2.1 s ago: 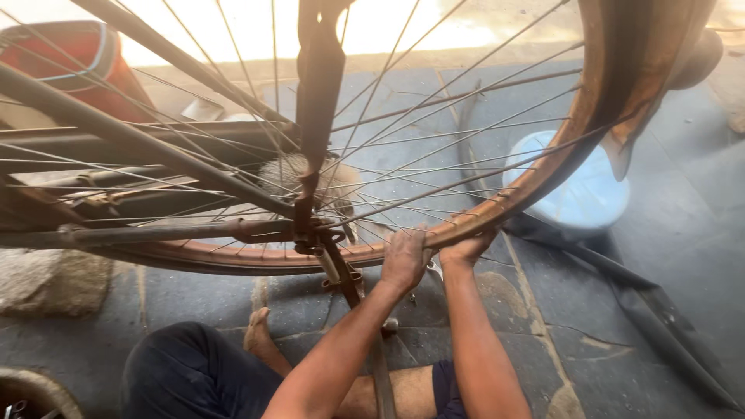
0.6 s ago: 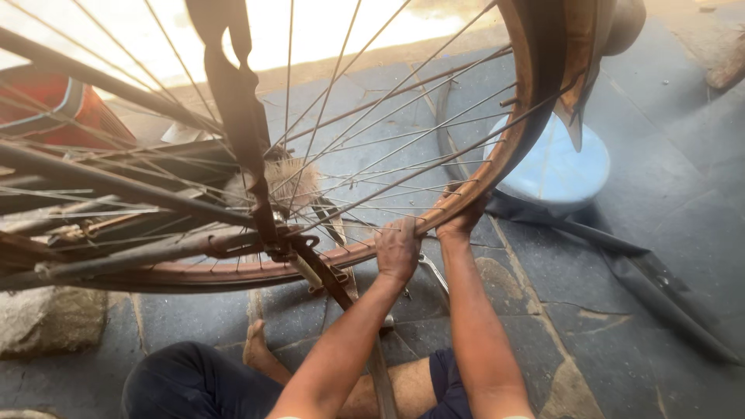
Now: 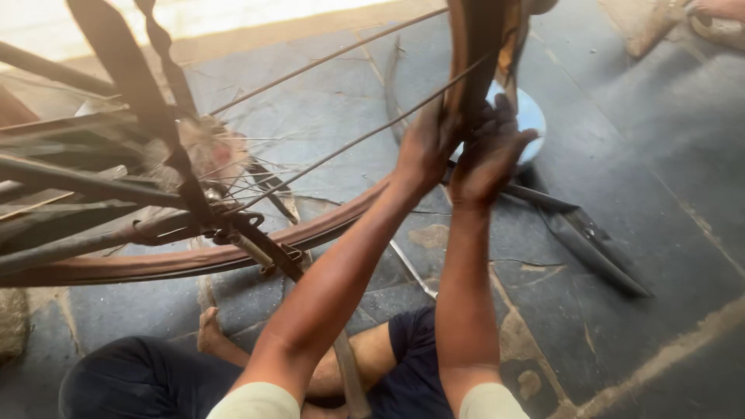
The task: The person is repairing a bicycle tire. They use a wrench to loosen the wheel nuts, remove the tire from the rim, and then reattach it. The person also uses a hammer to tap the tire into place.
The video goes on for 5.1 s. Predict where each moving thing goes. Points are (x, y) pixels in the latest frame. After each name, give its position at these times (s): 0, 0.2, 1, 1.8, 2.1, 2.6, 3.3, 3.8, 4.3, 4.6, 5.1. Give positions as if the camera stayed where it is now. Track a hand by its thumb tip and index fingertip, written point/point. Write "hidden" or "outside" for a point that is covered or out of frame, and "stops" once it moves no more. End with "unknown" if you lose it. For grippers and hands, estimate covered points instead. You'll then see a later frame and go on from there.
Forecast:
rusty spoked bicycle wheel: (227, 157) (247, 143) (238, 144) (237, 148) (240, 168) (380, 195) stops
left hand: (450, 117)/(447, 95) (482, 88)/(478, 45) (466, 135)/(455, 97) (477, 119)/(464, 86) (392, 233)/(384, 205) (313, 284)/(303, 262) (327, 276)/(321, 249) (324, 258)/(325, 245) (314, 253)/(312, 235) (164, 344)/(146, 307) outside
right hand: (517, 142)/(483, 109) (429, 149)/(456, 131) (447, 149)/(434, 139) (458, 130)/(450, 116) (460, 169)/(444, 169) (406, 209)/(417, 213) (390, 229)/(407, 232) (388, 247)/(399, 248) (375, 254)/(386, 255) (372, 253)/(383, 254) (374, 252)/(383, 250)

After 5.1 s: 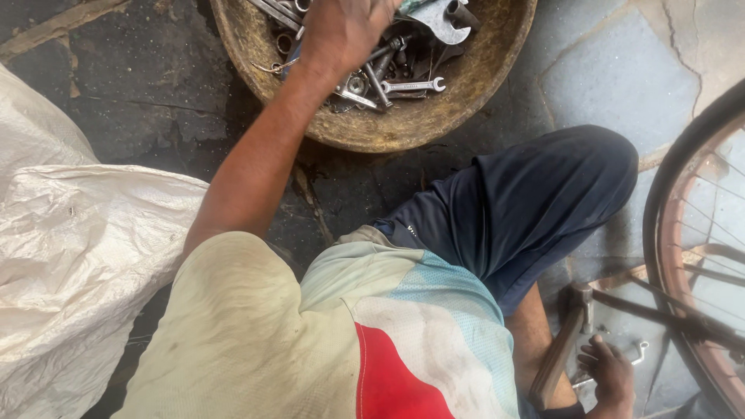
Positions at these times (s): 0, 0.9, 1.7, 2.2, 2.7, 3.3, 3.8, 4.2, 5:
rusty spoked bicycle wheel: (702, 250) (702, 250) (702, 250) (702, 250) (702, 250) (702, 250) (702, 250) outside (736, 265)
left hand: (393, 1)/(377, 18) (495, 204)/(495, 191) (483, 394)/(482, 384) (490, 399)/(487, 389) (501, 406)/(498, 396) (606, 396)/(602, 388) outside outside/(736, 287) (683, 233)/(648, 220)
right hand: (596, 331)/(589, 333) (532, 392)/(535, 390) outside outside outside outside outside outside outside

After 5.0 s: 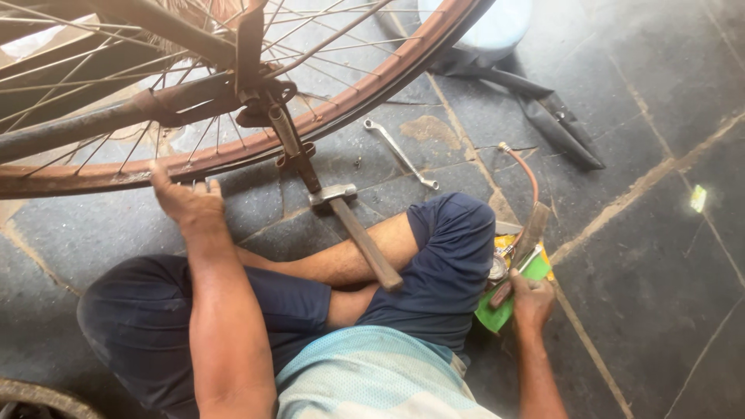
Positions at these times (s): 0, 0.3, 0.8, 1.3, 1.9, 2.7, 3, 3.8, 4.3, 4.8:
rusty spoked bicycle wheel: (221, 76) (224, 62) (233, 91) (266, 92) (293, 91) (309, 66) (294, 68) (297, 74) (294, 76) (284, 56)
metal file with dark red handle: (516, 275) (527, 280) (526, 188) (367, 112) (363, 114) (416, 98) (397, 110) (354, 83) (384, 110) (417, 103)
left hand: (152, 166)/(166, 168) (126, 181)/(130, 179) (121, 172)/(131, 171) (132, 168)/(150, 189) (148, 173)/(167, 159) (167, 163)/(183, 171) (176, 159)/(195, 170) (156, 166)/(161, 173) (187, 158)/(205, 149) (166, 168)/(181, 179)
right hand: (514, 274)/(516, 288) (526, 279)/(528, 291) (521, 194)/(512, 197) (375, 122)/(375, 114) (355, 122)/(365, 121) (398, 106)/(401, 104) (383, 147)/(384, 148) (349, 89)/(354, 92) (391, 129)/(394, 116) (401, 125)/(400, 128)

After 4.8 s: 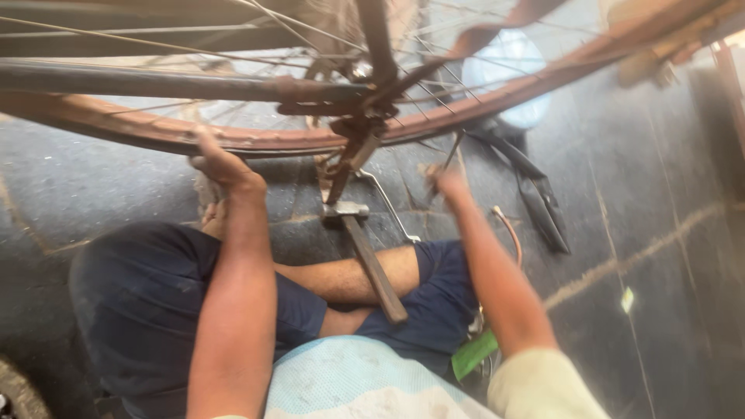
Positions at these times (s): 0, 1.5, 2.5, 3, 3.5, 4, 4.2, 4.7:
rusty spoked bicycle wheel: (338, 58) (338, 78) (307, 68) (329, 69) (348, 66) (341, 74) (338, 81) (337, 95)
metal file with dark red handle: (451, 157) (442, 137) (490, 147) (484, 169) (442, 194) (444, 142) (429, 140) (420, 154)
left hand: (196, 127)/(196, 141) (231, 131)/(236, 141) (282, 148)/(292, 158) (286, 147)/(295, 158) (289, 149)/(298, 159) (250, 139)/(247, 147) (241, 136)/(243, 145) (237, 137)/(238, 151)
right hand: (430, 171)/(428, 173) (460, 131)/(461, 137) (492, 149)/(494, 149) (473, 200)/(475, 208) (439, 212)/(442, 216) (462, 142)/(459, 141) (449, 132)/(449, 135) (420, 180)/(428, 171)

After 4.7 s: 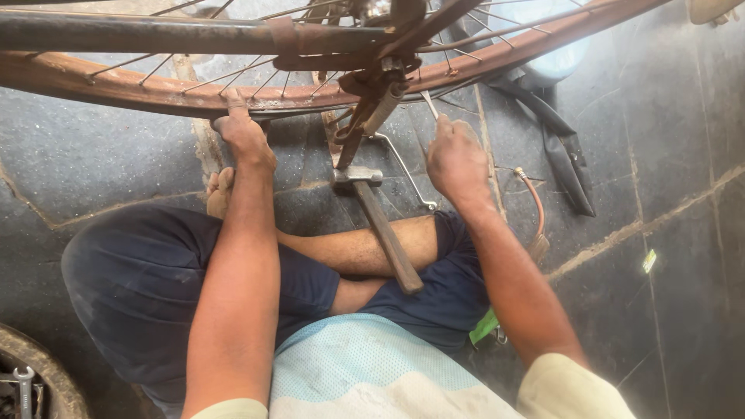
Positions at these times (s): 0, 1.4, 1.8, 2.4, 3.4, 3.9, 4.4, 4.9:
rusty spoked bicycle wheel: (338, 41) (320, 1) (321, 5) (326, 9) (331, 34) (289, 28) (284, 4) outside
metal file with dark red handle: (434, 112) (461, 118) (523, 93) (444, 132) (411, 107) (418, 124) (435, 121) (459, 123)
left hand: (226, 93)/(229, 108) (284, 99)/(297, 111) (284, 92)/(290, 101) (276, 93)/(284, 99) (263, 95)/(275, 98) (264, 97)/(272, 98) (271, 97)/(274, 106) (265, 95)/(272, 107)
right hand: (433, 142)/(442, 132) (431, 142)/(427, 143) (542, 131)/(544, 125) (464, 150)/(463, 136) (417, 128)/(417, 118) (411, 152)/(424, 139) (450, 134)/(449, 138) (435, 119)/(428, 116)

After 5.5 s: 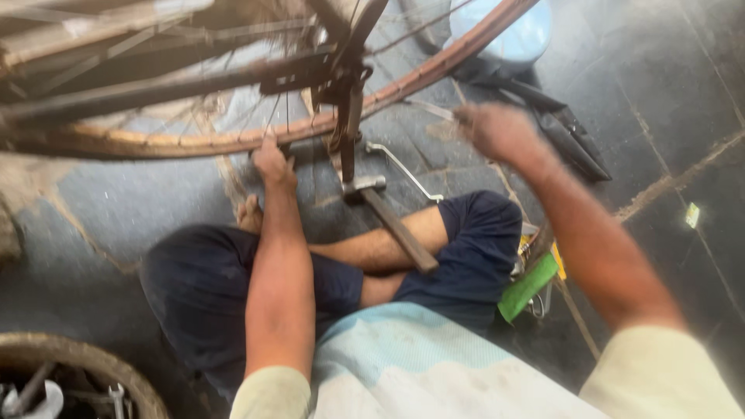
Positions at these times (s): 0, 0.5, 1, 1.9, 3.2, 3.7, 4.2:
rusty spoked bicycle wheel: (274, 58) (282, 78) (251, 105) (277, 70) (348, 104) stops
metal file with dark red handle: (440, 112) (384, 89) (393, 103) (405, 119) (447, 124) (424, 115) (424, 115)
left hand: (269, 130)/(272, 136) (267, 132)/(272, 144) (260, 134)/(263, 138) (257, 130)/(257, 130) (369, 186)/(366, 181) unknown
right hand: (459, 131)/(459, 116) (428, 75)/(429, 75) unknown

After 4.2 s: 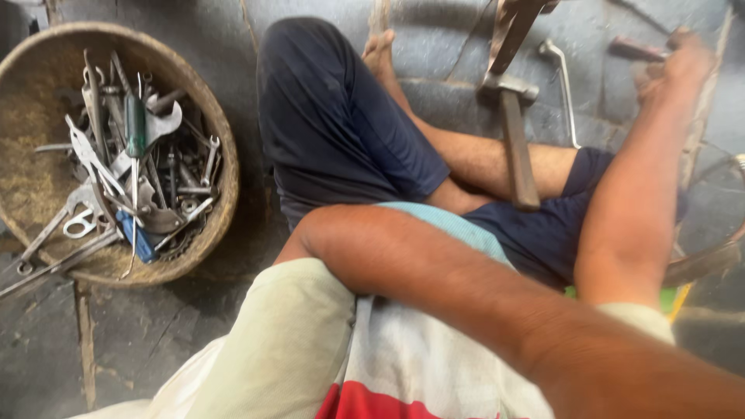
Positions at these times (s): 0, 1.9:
left hand: outside (456, 105)/(477, 106)
right hand: (688, 31)/(679, 37) (663, 70)/(651, 68)

